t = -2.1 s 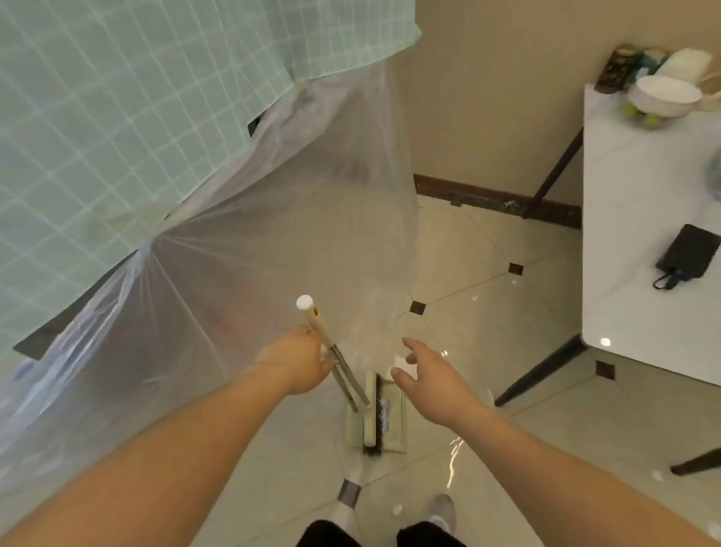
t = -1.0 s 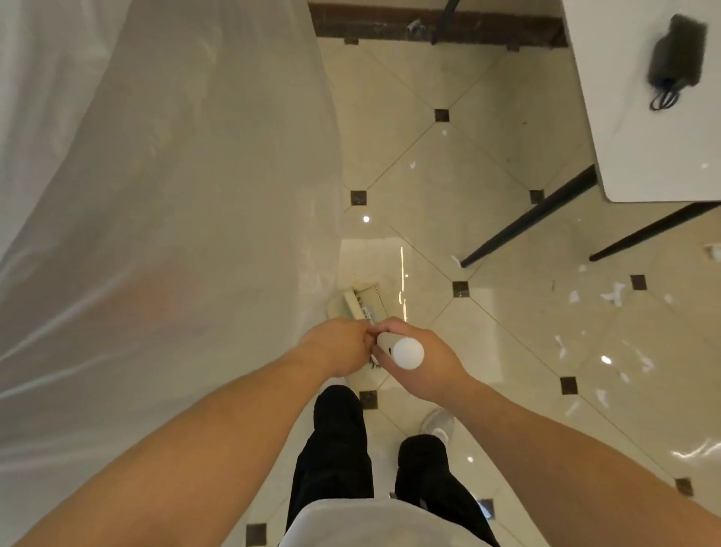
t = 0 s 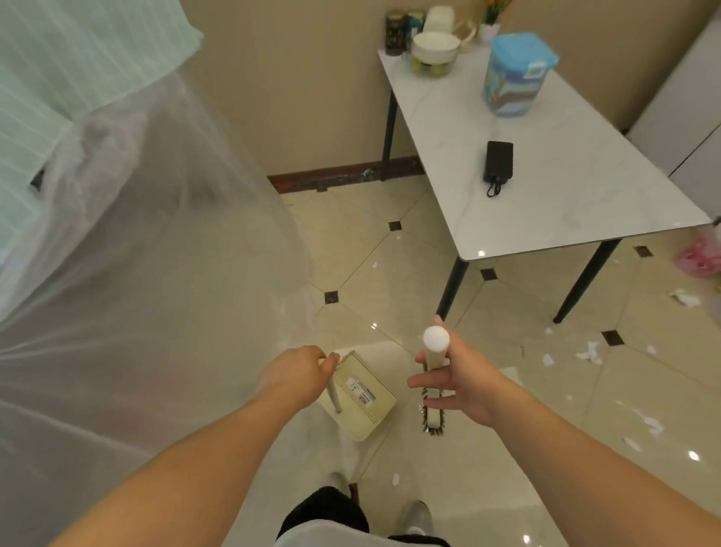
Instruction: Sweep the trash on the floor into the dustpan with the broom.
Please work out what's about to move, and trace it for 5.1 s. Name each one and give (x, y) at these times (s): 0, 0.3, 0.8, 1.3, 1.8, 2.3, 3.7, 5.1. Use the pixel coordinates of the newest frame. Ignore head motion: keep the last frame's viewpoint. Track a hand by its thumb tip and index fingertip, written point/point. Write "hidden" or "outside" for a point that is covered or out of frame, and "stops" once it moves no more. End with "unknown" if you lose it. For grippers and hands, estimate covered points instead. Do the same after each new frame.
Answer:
cream broom with dark bristles: (434, 389) (429, 321) (355, 185) (343, 125) (344, 91) (332, 107) (324, 88) (313, 102)
cream long-handled dustpan: (358, 395) (370, 330) (321, 220) (307, 137) (314, 100) (302, 102) (291, 93) (276, 97)
left hand: (336, 350)/(325, 362) (341, 296)/(331, 312) (302, 195)/(297, 211) (291, 121)/(286, 137) (299, 87)/(294, 100) (291, 94)/(289, 105) (276, 83)/(274, 94) (254, 86)/(253, 97)
right hand: (432, 328)/(417, 356) (415, 330)/(417, 333) (365, 216)/(375, 221) (354, 151)/(355, 160) (350, 111)/(350, 119) (332, 120)/(333, 127) (327, 101)/(327, 108) (317, 113)/(318, 121)

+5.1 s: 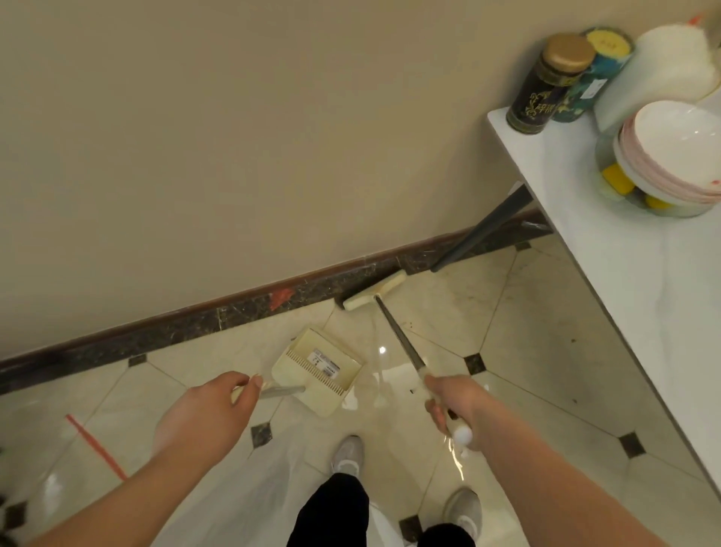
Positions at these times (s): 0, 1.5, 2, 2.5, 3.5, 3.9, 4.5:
cream broom with dark bristles: (400, 334) (324, 394) (354, 379) (538, 508) outside outside outside
cream long-handled dustpan: (318, 370) (199, 441) (259, 415) (384, 447) outside (477, 523) (475, 537)
red scrap: (281, 298) (298, 319) (464, 383) (464, 383) (464, 383) (559, 492) (475, 525)
left hand: (257, 369)/(252, 374) (121, 465)/(127, 477) (179, 434)/(178, 437) (306, 431)/(293, 432) (471, 520)/(442, 503) (447, 486)/(422, 476) (442, 508)/(414, 493)
right hand: (424, 379)/(427, 395) (372, 438)/(372, 434) (386, 424)/(386, 430) outside outside outside outside

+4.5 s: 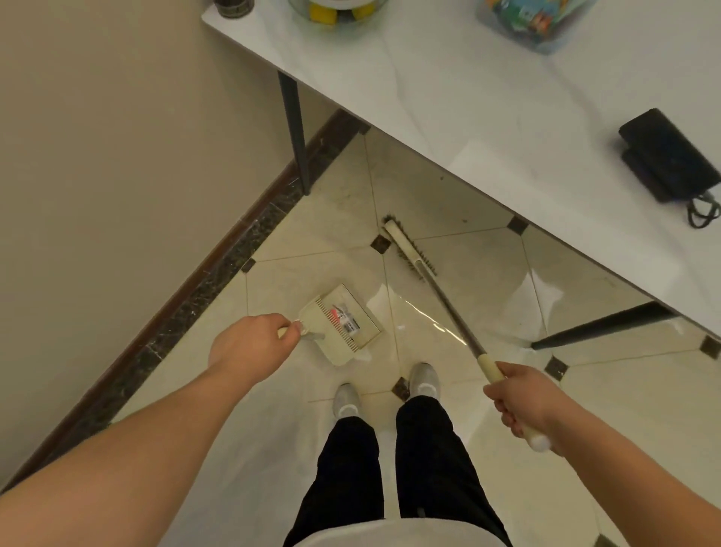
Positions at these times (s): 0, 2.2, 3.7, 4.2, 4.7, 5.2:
cream broom with dark bristles: (451, 310) (442, 223) (287, 196) (261, 219) (358, 135) (338, 160)
cream long-handled dustpan: (339, 324) (351, 258) (214, 216) (195, 224) (229, 197) (251, 197)
red scrap: (336, 317) (344, 254) (205, 211) (183, 222) (220, 194) (244, 195)
left hand: (295, 318)/(288, 328) (312, 265)/(307, 276) (188, 215)/(195, 232) (169, 227)/(178, 245) (206, 209)/(209, 222) (207, 202)/(209, 219)
right hand: (494, 395)/(489, 386) (421, 252)/(424, 259) (328, 236)/(332, 226) (306, 246)/(305, 247) (362, 167)/(358, 168) (356, 206)/(361, 211)

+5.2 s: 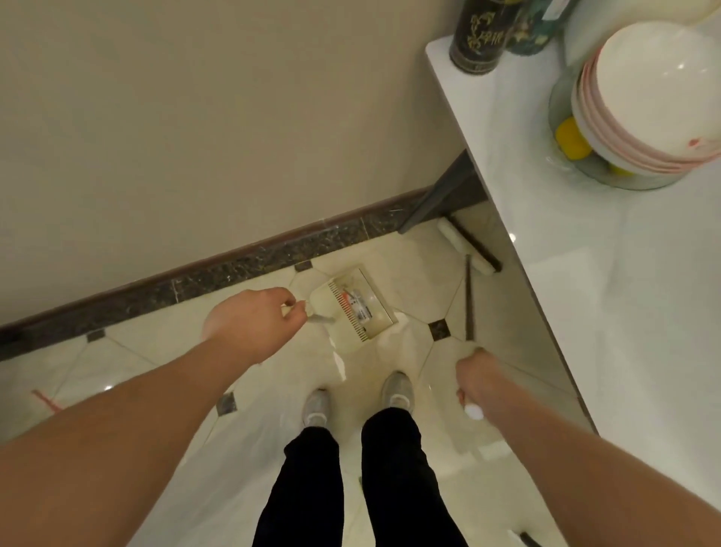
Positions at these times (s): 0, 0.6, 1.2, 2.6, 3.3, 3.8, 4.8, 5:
cream broom with dark bristles: (470, 299) (307, 405) (240, 518) outside outside outside outside outside
cream long-handled dustpan: (351, 308) (216, 427) (37, 528) outside outside outside outside outside
red scrap: (346, 300) (203, 416) (20, 518) outside outside outside outside outside
left hand: (300, 296)/(292, 300) (164, 393)/(175, 401) outside outside outside outside outside outside
right hand: (458, 372)/(458, 374) (328, 518)/(334, 493) outside outside outside outside outside outside

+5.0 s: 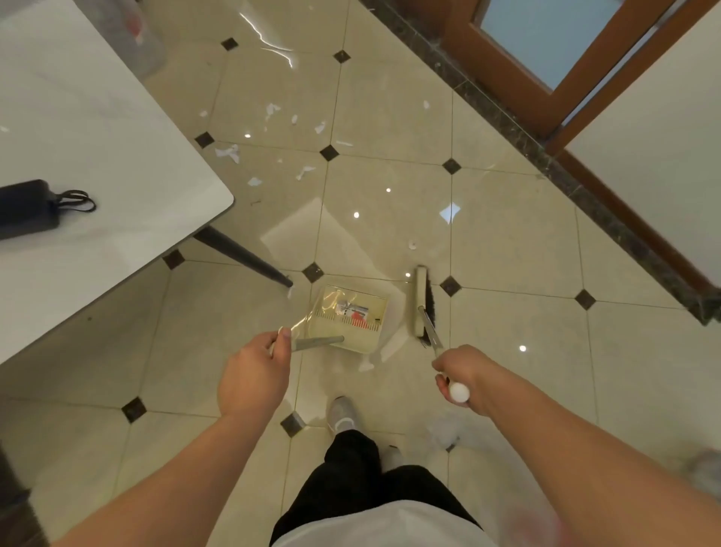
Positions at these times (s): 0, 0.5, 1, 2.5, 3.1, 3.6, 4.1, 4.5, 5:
cream broom with dark bristles: (430, 328) (517, 235) (462, 151) (481, 34) outside outside outside (397, 14) (357, 9)
cream long-handled dustpan: (348, 319) (365, 256) (409, 184) (465, 76) (427, 52) (423, 8) (418, 6) (401, 49) (404, 67)
red scrap: (358, 319) (374, 254) (417, 184) (471, 73) (432, 50) (427, 6) (421, 4) (404, 46) (407, 65)
left hand: (284, 327)/(285, 339) (308, 263)/(302, 277) (361, 188)/(345, 207) (460, 89)/(449, 110) (416, 57)/(401, 79) (418, 10)/(408, 35) (420, 17)/(419, 38) (405, 54)/(402, 75) (410, 77)/(412, 97)
right hand: (439, 370)/(438, 367) (511, 284)/(506, 283) (484, 186)/(480, 189) (495, 71)/(492, 75) outside outside outside (448, 2)/(445, 13) (402, 4)/(397, 7)

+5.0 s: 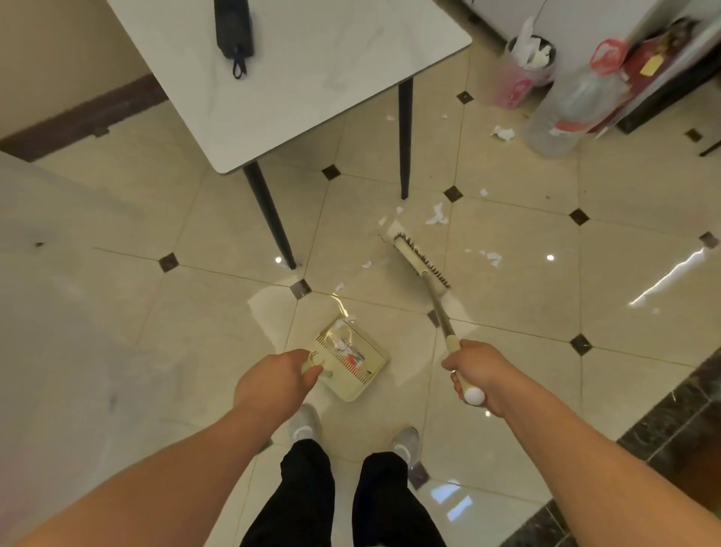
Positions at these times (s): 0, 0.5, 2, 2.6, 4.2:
cream broom with dark bristles: (437, 305) (324, 357) (170, 331) (317, 325) (406, 209)
cream long-handled dustpan: (348, 359) (271, 358) (139, 415) (121, 442) (385, 237)
red scrap: (350, 363) (273, 361) (148, 416) (132, 442) (393, 238)
left hand: (318, 360)/(306, 364) (251, 354)/(243, 363) (67, 461)/(74, 463) (49, 504)/(58, 507) (338, 259)/(325, 283)
right hand: (451, 369)/(449, 362) (368, 419)/(363, 399) (223, 340)/(234, 339) (383, 319)/(398, 331) (471, 226)/(471, 230)

